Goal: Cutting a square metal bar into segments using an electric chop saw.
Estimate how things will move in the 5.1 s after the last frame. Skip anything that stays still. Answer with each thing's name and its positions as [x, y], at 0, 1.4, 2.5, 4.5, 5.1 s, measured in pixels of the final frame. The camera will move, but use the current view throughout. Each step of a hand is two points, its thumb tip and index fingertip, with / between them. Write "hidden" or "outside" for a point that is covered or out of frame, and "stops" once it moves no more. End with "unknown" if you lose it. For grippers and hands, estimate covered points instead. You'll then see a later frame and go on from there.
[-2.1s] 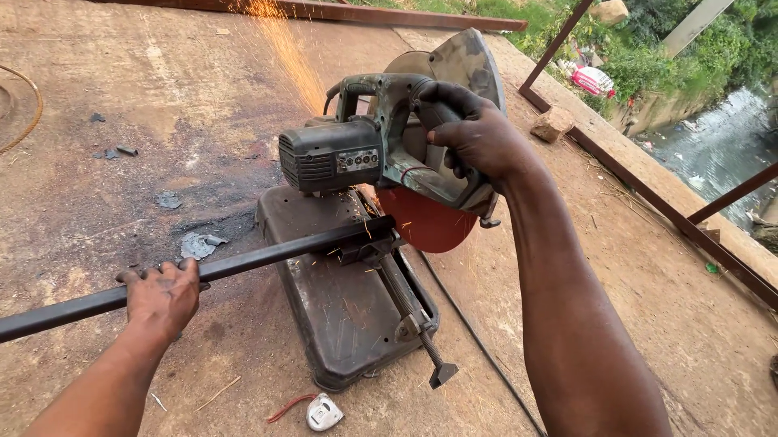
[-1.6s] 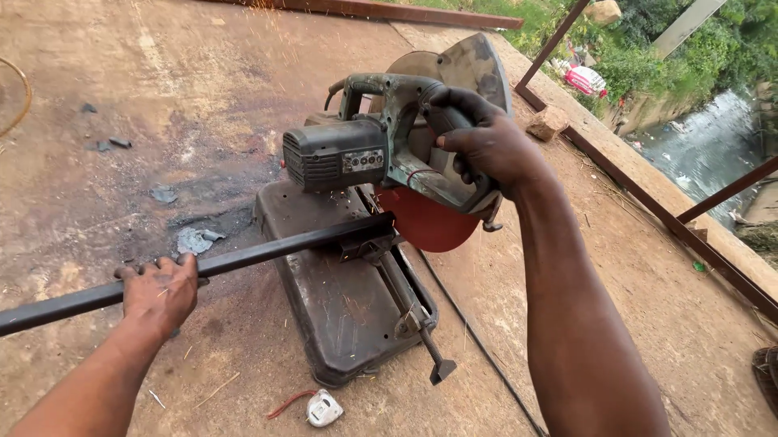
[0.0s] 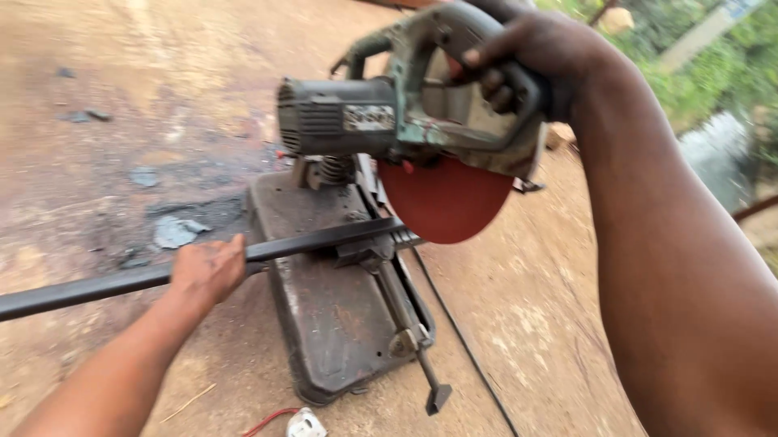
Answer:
long dark square metal bar: [164, 274] outside [180, 270] [275, 259] [255, 253]
chop saw head with red disc: [419, 115] [375, 178] [433, 152] [433, 104] [425, 136]
left hand: [240, 246]/[228, 265] [263, 247]/[263, 236] [246, 248]/[239, 259] [246, 264]/[243, 242] [246, 251]/[227, 265]
right hand: [474, 57]/[457, 41] [356, 96]/[337, 62] [485, 141]/[486, 114] [487, 20]/[480, 23] [483, 87]/[474, 39]

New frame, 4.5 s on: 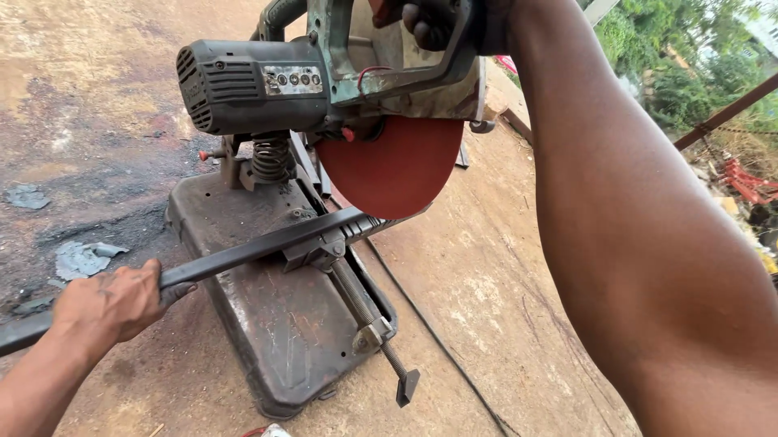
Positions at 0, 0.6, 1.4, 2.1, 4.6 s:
long dark square metal bar: [194, 269] [165, 267] [162, 269] [62, 303] [172, 278]
chop saw head with red disc: [353, 79] [347, 115] [351, 118] [362, 130] [347, 87]
left hand: [157, 281]/[150, 256] [154, 266]/[131, 285] [154, 265]/[137, 281] [143, 261]/[144, 267] [100, 309]/[76, 318]
right hand: outside [404, 57]/[388, 2] [406, 59]/[400, 51] [406, 99]/[401, 65] outside

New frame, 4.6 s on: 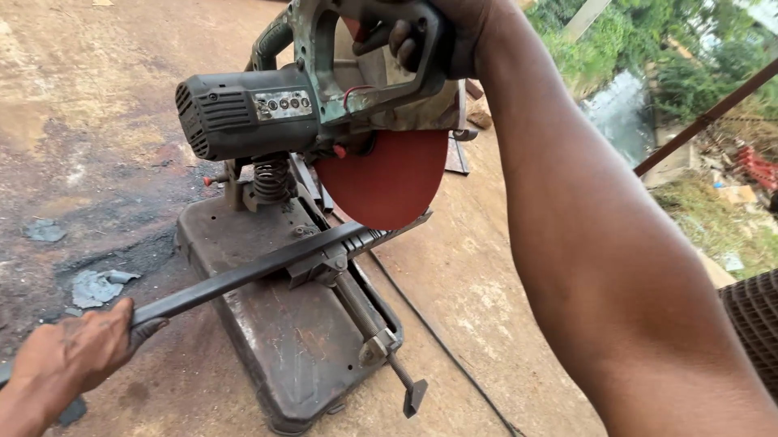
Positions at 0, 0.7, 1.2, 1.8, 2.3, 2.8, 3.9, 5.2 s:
long dark square metal bar: [194, 295] [153, 293] [145, 299] outside outside outside [121, 336] [160, 310]
chop saw head with red disc: [340, 103] [340, 125] [336, 128] [240, 143] [250, 169] [343, 160] [363, 128] [360, 129]
left hand: [132, 328]/[111, 337] [125, 297]/[115, 303] [129, 307]/[114, 319] [127, 303]/[101, 307] [148, 307]/[134, 297] [142, 315]/[132, 306] [45, 388]/[28, 350] [131, 309]/[121, 324]
right hand: outside [384, 72]/[373, 32] [380, 82]/[372, 54] [182, 238]/[176, 239] [109, 283]/[129, 292] [387, 130]/[378, 127] [416, 47]/[395, 13] [424, 73]/[398, 18]

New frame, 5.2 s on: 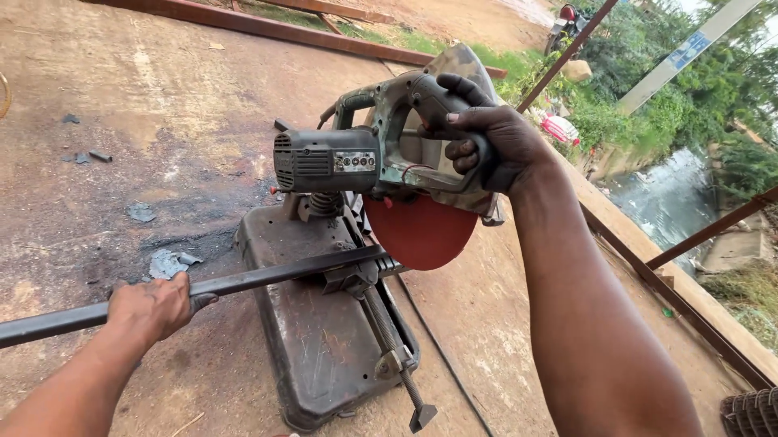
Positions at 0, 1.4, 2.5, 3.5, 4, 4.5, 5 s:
long dark square metal bar: [207, 289] [195, 285] [203, 287] [185, 310] [231, 296] [229, 285] [223, 283]
chop saw head with red disc: [399, 158] [399, 173] [405, 183] [402, 140] [409, 146] [409, 157] [408, 160]
left hand: [186, 282]/[174, 295] [179, 280]/[170, 299] [185, 284]/[178, 291] [53, 350]/[10, 351] [207, 293]/[190, 320] [215, 273]/[199, 299] [211, 278]/[200, 299]
right hand: [454, 121]/[440, 80] [453, 156]/[453, 135] [456, 183]/[456, 167] [458, 52]/[442, 47] [470, 77]/[451, 58] [466, 120]/[452, 88] [460, 128]/[456, 104]

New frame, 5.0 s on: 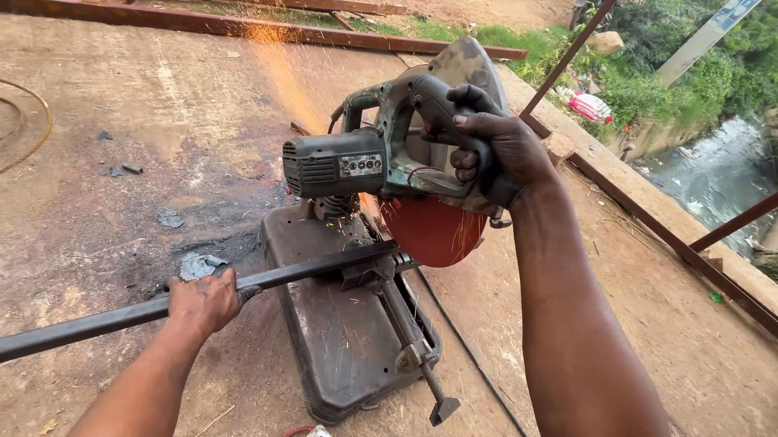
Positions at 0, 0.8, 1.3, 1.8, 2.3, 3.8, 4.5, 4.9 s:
long dark square metal bar: [243, 284] [244, 286] [247, 284] [245, 281] [177, 303] [258, 291] [246, 268] [242, 283]
chop saw head with red disc: [407, 155] [413, 166] [413, 173] [414, 172] [416, 177] [418, 145] hidden hidden
left hand: [232, 280]/[223, 301] [238, 283]/[222, 306] [231, 279]/[225, 294] [236, 278]/[223, 300] [237, 278]/[233, 290] [244, 289]/[231, 309] [232, 283]/[218, 292] [228, 280]/[220, 280]
right hand: [460, 118]/[456, 92] [467, 146]/[465, 124] [469, 167]/[471, 147] [473, 172]/[472, 153] [477, 179]/[476, 161] [478, 81]/[461, 50] unknown

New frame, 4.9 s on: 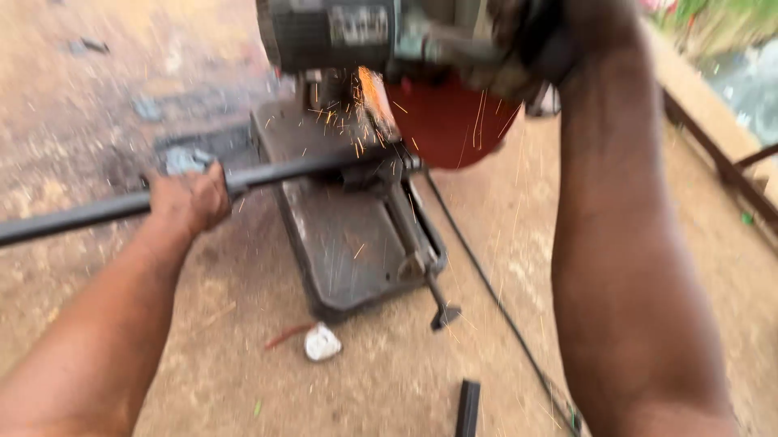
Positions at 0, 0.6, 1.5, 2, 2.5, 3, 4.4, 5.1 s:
long dark square metal bar: [233, 181] [236, 180] [238, 173] [235, 173] [239, 185] [235, 203] [237, 178] [234, 181]
chop saw head with red disc: hidden [440, 23] [435, 33] [434, 36] [441, 23] outside outside [436, 7]
left hand: [217, 176]/[209, 175] [222, 175]/[214, 190] [221, 167]/[219, 180] [222, 167]/[212, 188] [204, 204]/[193, 187] [141, 230]/[117, 231] [218, 170]/[212, 190] [219, 172]/[210, 196]

